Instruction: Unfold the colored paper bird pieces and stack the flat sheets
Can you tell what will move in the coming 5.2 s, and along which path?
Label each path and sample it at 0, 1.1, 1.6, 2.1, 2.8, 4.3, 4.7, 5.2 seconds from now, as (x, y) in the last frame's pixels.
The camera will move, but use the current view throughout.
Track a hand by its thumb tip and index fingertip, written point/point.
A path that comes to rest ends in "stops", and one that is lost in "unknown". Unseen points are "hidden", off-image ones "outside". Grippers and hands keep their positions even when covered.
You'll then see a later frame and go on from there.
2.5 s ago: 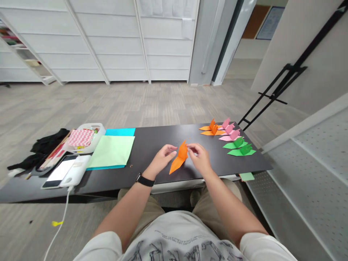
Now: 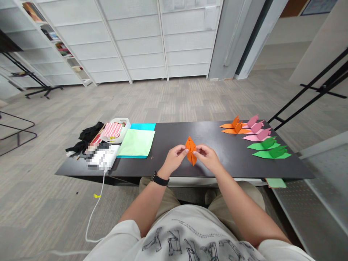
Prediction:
orange paper bird: (191, 150) (195, 157) (195, 154) (191, 158) (193, 152) (192, 153) (192, 154) (195, 155)
left hand: (189, 150)/(189, 152) (192, 159)/(190, 160) (190, 156)/(191, 154) (184, 154)/(189, 156) (191, 156)/(190, 157) (188, 151)/(186, 148) (189, 156)/(185, 154) (186, 152)/(185, 150)
right hand: (193, 152)/(192, 150) (197, 153)/(193, 154) (198, 154)/(195, 155) (197, 157)/(192, 156) (197, 151)/(195, 152) (200, 152)/(198, 155) (202, 152)/(193, 149) (203, 151)/(200, 153)

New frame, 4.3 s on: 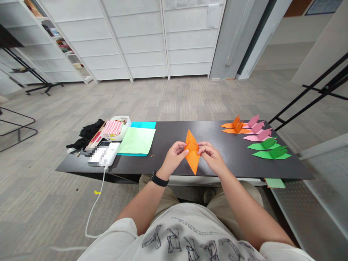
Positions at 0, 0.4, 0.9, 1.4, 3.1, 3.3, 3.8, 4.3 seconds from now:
orange paper bird: (192, 152) (192, 152) (195, 154) (191, 153) (183, 141) (185, 141) (186, 138) (189, 140)
left hand: (188, 150)/(187, 147) (189, 155)/(185, 153) (186, 151)/(185, 149) (177, 150)/(177, 150) (176, 131)/(179, 130) (177, 132)/(180, 131) (169, 129)/(169, 129) (171, 139)/(174, 137)
right hand: (200, 151)/(198, 154) (202, 151)/(194, 148) (203, 150)/(200, 152) (205, 148)/(203, 149) unknown

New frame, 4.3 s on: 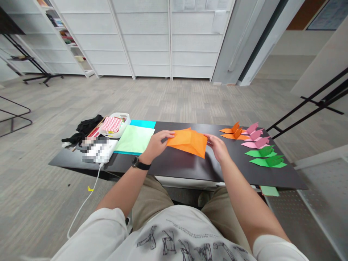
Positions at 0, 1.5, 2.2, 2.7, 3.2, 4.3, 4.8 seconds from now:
orange paper bird: (188, 142) (206, 157) (189, 155) (188, 157) (189, 155) (133, 138) (136, 139)
left hand: (171, 140)/(174, 138) (186, 154)/(188, 149) (179, 142)/(181, 136) (190, 164)/(188, 148) (190, 179)/(191, 163) (131, 144)/(129, 146) (147, 149)/(144, 143)
right hand: (207, 138)/(204, 136) (220, 148)/(212, 139) (203, 149)/(203, 137) (194, 158)/(192, 148) (198, 153)/(198, 145) (212, 148)/(217, 141) (211, 148)/(216, 142)

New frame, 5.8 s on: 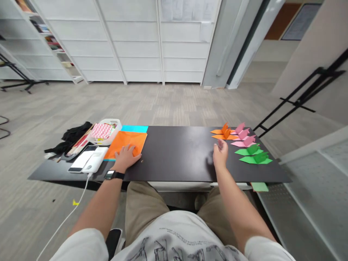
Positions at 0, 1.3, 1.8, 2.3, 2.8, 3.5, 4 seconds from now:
orange paper bird: (226, 135) (210, 147) (189, 159) (182, 163) (182, 161) (185, 150) (186, 148)
left hand: (141, 154)/(136, 147) (134, 158)/(131, 152) (162, 149)/(163, 147) (185, 152)/(183, 154) (184, 151)/(182, 152) (184, 152)/(182, 149) (184, 153)/(183, 153)
right hand: (216, 145)/(219, 139) (218, 148)/(216, 144) (196, 153)/(193, 153) (191, 154)/(191, 147) (190, 149)/(189, 147) (187, 155)/(187, 152) (185, 155)/(186, 153)

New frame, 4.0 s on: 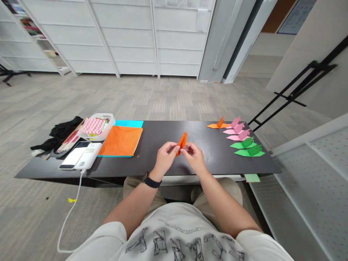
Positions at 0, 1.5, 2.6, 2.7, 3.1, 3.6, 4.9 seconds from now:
orange paper bird: (182, 143) (181, 148) (186, 157) (187, 158) (186, 161) (187, 157) (180, 147)
left hand: (180, 147)/(179, 147) (176, 149)/(177, 150) (180, 160)/(180, 153) (180, 161)/(181, 152) (180, 162)/(183, 153) (181, 159)/(180, 160) (178, 152)/(174, 154)
right hand: (181, 150)/(182, 147) (182, 150)/(182, 150) (187, 154)/(184, 156) (187, 154)/(184, 156) (187, 158)/(184, 159) (187, 156)/(184, 156) (183, 148)/(185, 150)

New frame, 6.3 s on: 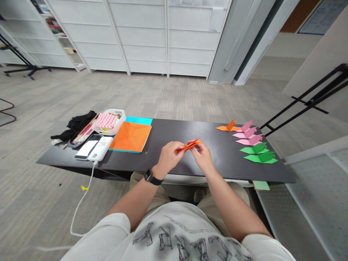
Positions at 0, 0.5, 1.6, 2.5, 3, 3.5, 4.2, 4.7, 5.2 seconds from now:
orange paper bird: (189, 146) (191, 146) (187, 148) (183, 156) (188, 156) (188, 152) (185, 151) (186, 136) (182, 145)
left hand: (184, 150)/(185, 151) (182, 151)/(185, 150) (181, 146)/(181, 146) (185, 151)/(182, 149) (180, 153)/(177, 153) (175, 152)/(173, 145) (178, 137)/(177, 140) (175, 126)/(173, 129) (163, 148)/(171, 149)
right hand: (189, 147)/(188, 145) (191, 148)/(188, 143) (193, 151)/(193, 152) (194, 149)/(191, 150) (200, 147)/(197, 149) (201, 144)/(198, 143) (200, 150)/(198, 139) (202, 130)/(205, 133) (201, 152)/(196, 152)

